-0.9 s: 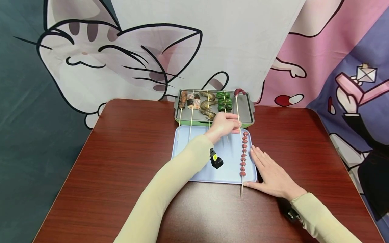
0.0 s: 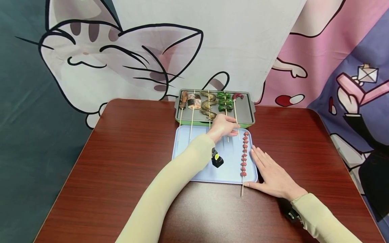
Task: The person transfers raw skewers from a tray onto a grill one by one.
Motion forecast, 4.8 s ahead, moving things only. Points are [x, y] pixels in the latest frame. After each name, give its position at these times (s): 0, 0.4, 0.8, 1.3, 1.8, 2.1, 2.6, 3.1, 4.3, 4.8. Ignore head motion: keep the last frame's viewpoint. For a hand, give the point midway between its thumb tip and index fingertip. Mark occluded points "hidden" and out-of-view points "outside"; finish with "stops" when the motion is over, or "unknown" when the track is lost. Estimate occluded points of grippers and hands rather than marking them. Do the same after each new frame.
skewer of small red sausages: [244, 159] [244, 159] [244, 159] [244, 159] [244, 159] [244, 159] [244, 158] [244, 157] [250, 153] [256, 128]
left hand: [238, 123] [238, 119] [243, 124] [244, 156] [240, 179] [241, 185] [244, 185] [244, 182] [245, 181] [253, 158]

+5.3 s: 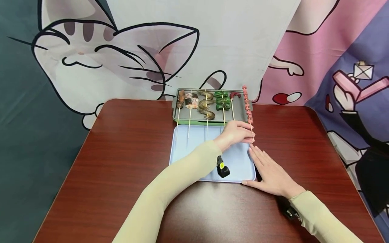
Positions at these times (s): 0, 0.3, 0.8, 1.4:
left hand: [256, 132] [256, 131] [252, 131] [250, 120]

